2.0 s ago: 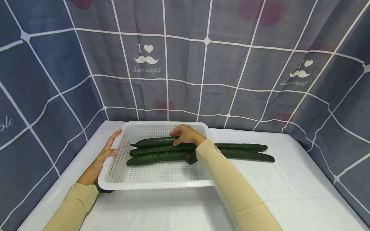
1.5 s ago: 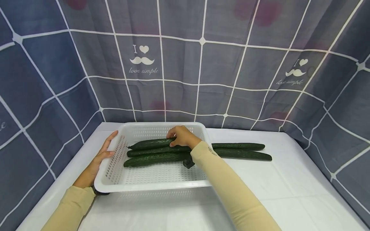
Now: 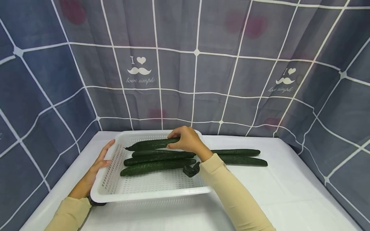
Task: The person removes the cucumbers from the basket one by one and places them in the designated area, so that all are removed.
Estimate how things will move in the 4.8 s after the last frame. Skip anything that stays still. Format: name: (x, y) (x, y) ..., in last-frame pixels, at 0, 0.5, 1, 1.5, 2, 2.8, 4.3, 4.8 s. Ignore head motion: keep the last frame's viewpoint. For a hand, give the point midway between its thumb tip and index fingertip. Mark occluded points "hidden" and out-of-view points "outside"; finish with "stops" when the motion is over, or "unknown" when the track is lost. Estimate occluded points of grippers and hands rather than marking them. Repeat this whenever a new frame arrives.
dark green cucumber with pointed tip: (157, 144) (162, 141) (171, 142) (185, 149) (200, 151) (215, 155) (232, 156) (240, 157)
right hand: (164, 144) (173, 142) (185, 143) (199, 150) (213, 154) (228, 159) (243, 157) (250, 157)

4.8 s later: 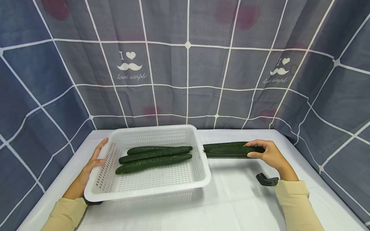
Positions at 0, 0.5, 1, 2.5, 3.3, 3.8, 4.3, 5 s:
dark green cucumber with pointed tip: (235, 151) (235, 152) (233, 156) (233, 157) (229, 160) stops
right hand: (246, 151) (247, 154) (243, 157) (241, 157) (235, 153) (227, 155) (216, 152) (198, 147)

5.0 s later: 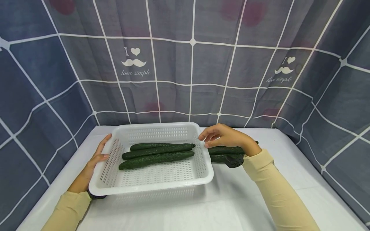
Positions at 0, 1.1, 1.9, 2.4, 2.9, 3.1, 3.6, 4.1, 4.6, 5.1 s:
long curved dark green cucumber: (157, 150) (157, 150) (157, 150) (157, 150) (157, 150) (157, 150) (156, 150) (154, 146) (153, 140) (156, 133)
right hand: (201, 144) (172, 137) (165, 144) (167, 150) (167, 151) (167, 151) (159, 152) (158, 146) (160, 140) (167, 134)

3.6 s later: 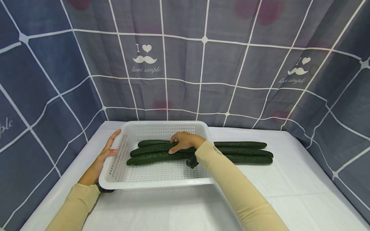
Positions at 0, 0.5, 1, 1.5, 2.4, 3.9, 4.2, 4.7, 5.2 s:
long curved dark green cucumber: (164, 148) (162, 144) (162, 138) (165, 131) (179, 132) (210, 146) (215, 148) (223, 151) (229, 150)
right hand: (167, 149) (165, 143) (168, 138) (176, 132) (194, 134) (225, 150) (229, 153) (236, 155) (242, 155)

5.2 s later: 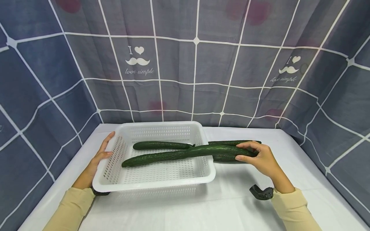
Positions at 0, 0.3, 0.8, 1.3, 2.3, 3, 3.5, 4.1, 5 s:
long curved dark green cucumber: (223, 150) (233, 148) (240, 148) (246, 149) (244, 155) (241, 157) (241, 159) (241, 162) (238, 165)
right hand: (236, 154) (243, 153) (251, 152) (258, 153) (255, 160) (249, 163) (248, 165) (247, 168) (249, 157)

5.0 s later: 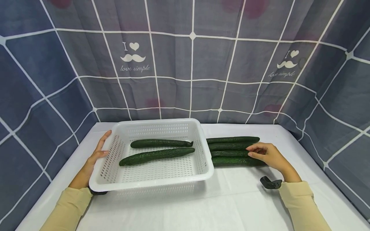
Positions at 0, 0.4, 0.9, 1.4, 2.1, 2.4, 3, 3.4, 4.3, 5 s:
right hand: (248, 153) (246, 151) (237, 154) (228, 152) (211, 152) (205, 150) (194, 140) (182, 136) (166, 137) (159, 141)

